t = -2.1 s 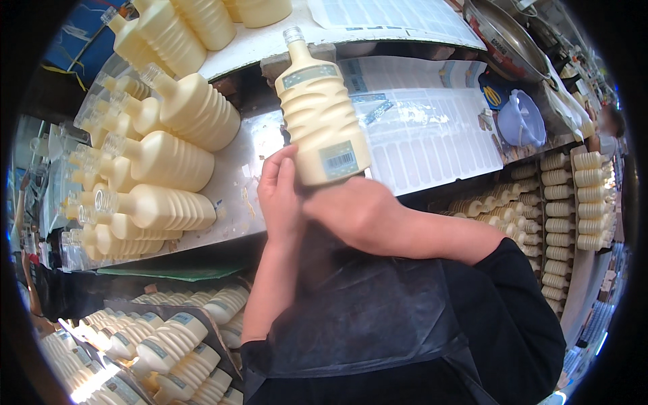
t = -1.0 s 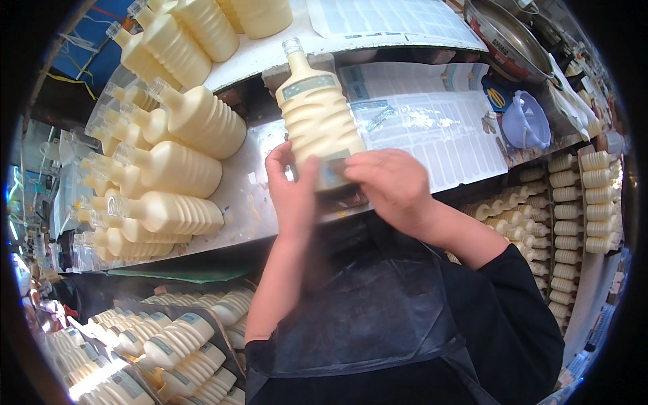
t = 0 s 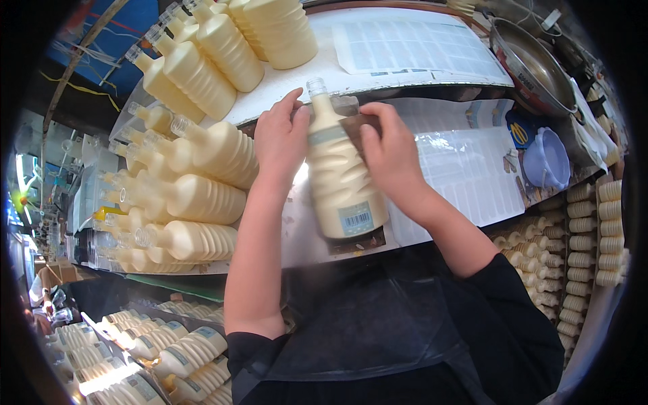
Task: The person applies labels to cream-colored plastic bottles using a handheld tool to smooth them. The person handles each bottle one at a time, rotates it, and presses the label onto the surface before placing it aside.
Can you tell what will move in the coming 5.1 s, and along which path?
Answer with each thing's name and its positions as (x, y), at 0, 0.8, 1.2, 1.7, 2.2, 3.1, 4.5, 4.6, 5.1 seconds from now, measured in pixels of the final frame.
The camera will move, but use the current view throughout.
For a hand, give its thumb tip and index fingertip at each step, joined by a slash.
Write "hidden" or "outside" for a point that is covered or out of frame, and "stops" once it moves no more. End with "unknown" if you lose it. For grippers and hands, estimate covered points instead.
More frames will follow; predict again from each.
cream ribbed bottle with blue labels: (340, 174) (328, 265) hidden hidden hidden hidden hidden hidden hidden
cream ribbed bottle: (192, 241) (192, 241) (192, 241) (192, 241) (192, 241) (192, 241) (335, 175) (332, 173) (333, 166)
brown smoothing scraper: (357, 130) (363, 163) (317, 150) (243, 169) (248, 167) (297, 177) (400, 206) (401, 214) (434, 251)
left hand: (302, 109)/(297, 93) (285, 158)/(271, 162) unknown
right hand: (365, 127)/(365, 110) (363, 142)/(353, 126) (324, 129)/(303, 103) (249, 149)/(227, 128) (253, 151)/(237, 131) (303, 156)/(285, 134) (362, 183)/(353, 174) (372, 182)/(364, 174) (422, 218)/(423, 206)

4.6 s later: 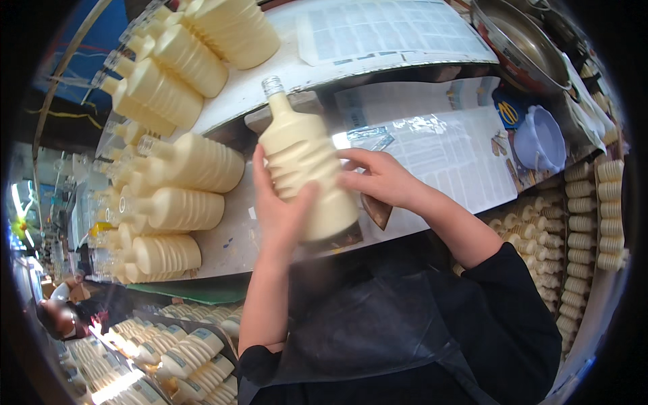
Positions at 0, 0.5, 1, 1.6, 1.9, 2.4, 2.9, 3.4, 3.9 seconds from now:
cream ribbed bottle: (306, 170) (307, 162) (300, 164) (299, 171) (299, 170) (309, 164) (295, 174) (282, 207) (300, 209)
brown smoothing scraper: (377, 210) (418, 245) (456, 179) (456, 180) (457, 154) (457, 192) (463, 187) stops
blue label strip with yellow emblem: (456, 95) (456, 95) (456, 95) (456, 95) (454, 97) (441, 112) stops
left hand: (312, 184)/(261, 147) (310, 195)/(263, 160) (307, 203)/(265, 166) (306, 206)/(263, 172) (306, 206)/(265, 172) (312, 201)/(272, 165) (298, 210)/(265, 175) (282, 225)/(261, 191) (294, 223)/(277, 198)
right hand: (342, 179)/(338, 169) (404, 211)/(405, 197) (451, 144)/(460, 122) (461, 146)/(453, 128) (463, 130)/(455, 113) (457, 148)/(457, 142) (492, 21)/(491, 29) outside (480, 8)/(477, 13)

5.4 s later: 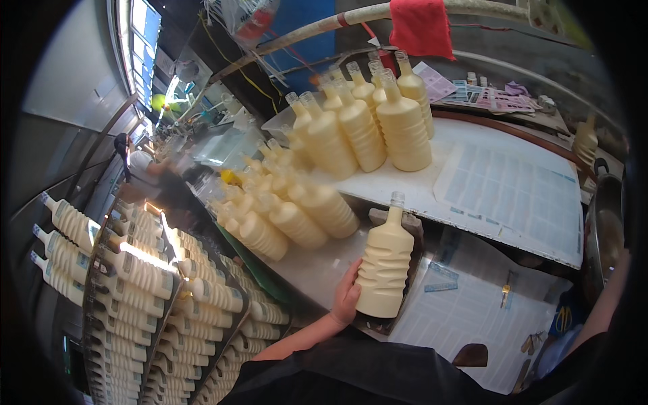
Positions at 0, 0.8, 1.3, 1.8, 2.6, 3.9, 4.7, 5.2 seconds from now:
brown smoothing scraper: (471, 355) (471, 355) (471, 355) (473, 357) (393, 331) (442, 376) (489, 383) (445, 397)
gold translucent label strip: hidden hidden hidden hidden hidden (526, 344) (530, 342) (492, 360)
blue label strip with yellow emblem: (506, 290) (506, 290) (506, 290) (506, 290) (506, 290) (481, 312) stops
left hand: (360, 283)/(360, 259) (375, 283)/(374, 250) (378, 280)/(375, 235) (374, 284)/(370, 239) (371, 283)/(374, 239) (400, 349)/(414, 348) (412, 359)/(424, 356) (420, 357)/(432, 355)

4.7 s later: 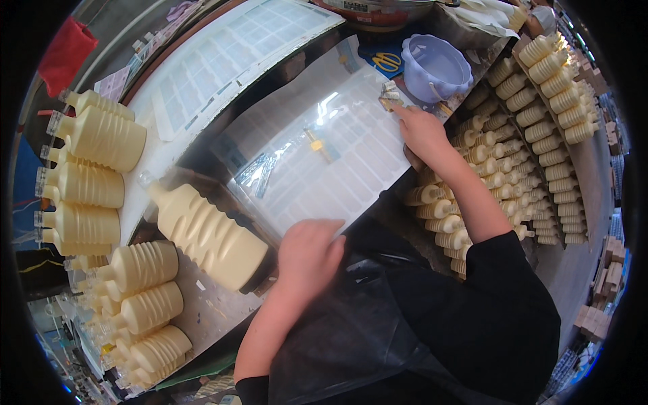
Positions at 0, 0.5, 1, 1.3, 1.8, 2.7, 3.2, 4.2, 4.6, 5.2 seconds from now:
brown smoothing scraper: (413, 157) (408, 209) (404, 221) (373, 246) (277, 259) (213, 221) (213, 219) (217, 216) stops
gold translucent label strip: (388, 101) (384, 145) (365, 188) (304, 208) (205, 255) (176, 214) (178, 214) stops
left hand: (339, 238)/(340, 224) (340, 229)/(342, 213) (340, 215)/(332, 199) (303, 213)/(296, 205) (197, 252)/(199, 253) (180, 229)/(179, 240) (165, 235)/(162, 226) (173, 216)/(170, 212) stops
right hand: (405, 123)/(397, 109) (388, 181)/(384, 155) (373, 187)/(362, 182) (325, 205)/(303, 196) (237, 226)/(229, 224) (196, 191)/(205, 192) (192, 197)/(204, 195) (192, 196)/(196, 187) (189, 188)/(193, 186) (195, 182)/(198, 184)

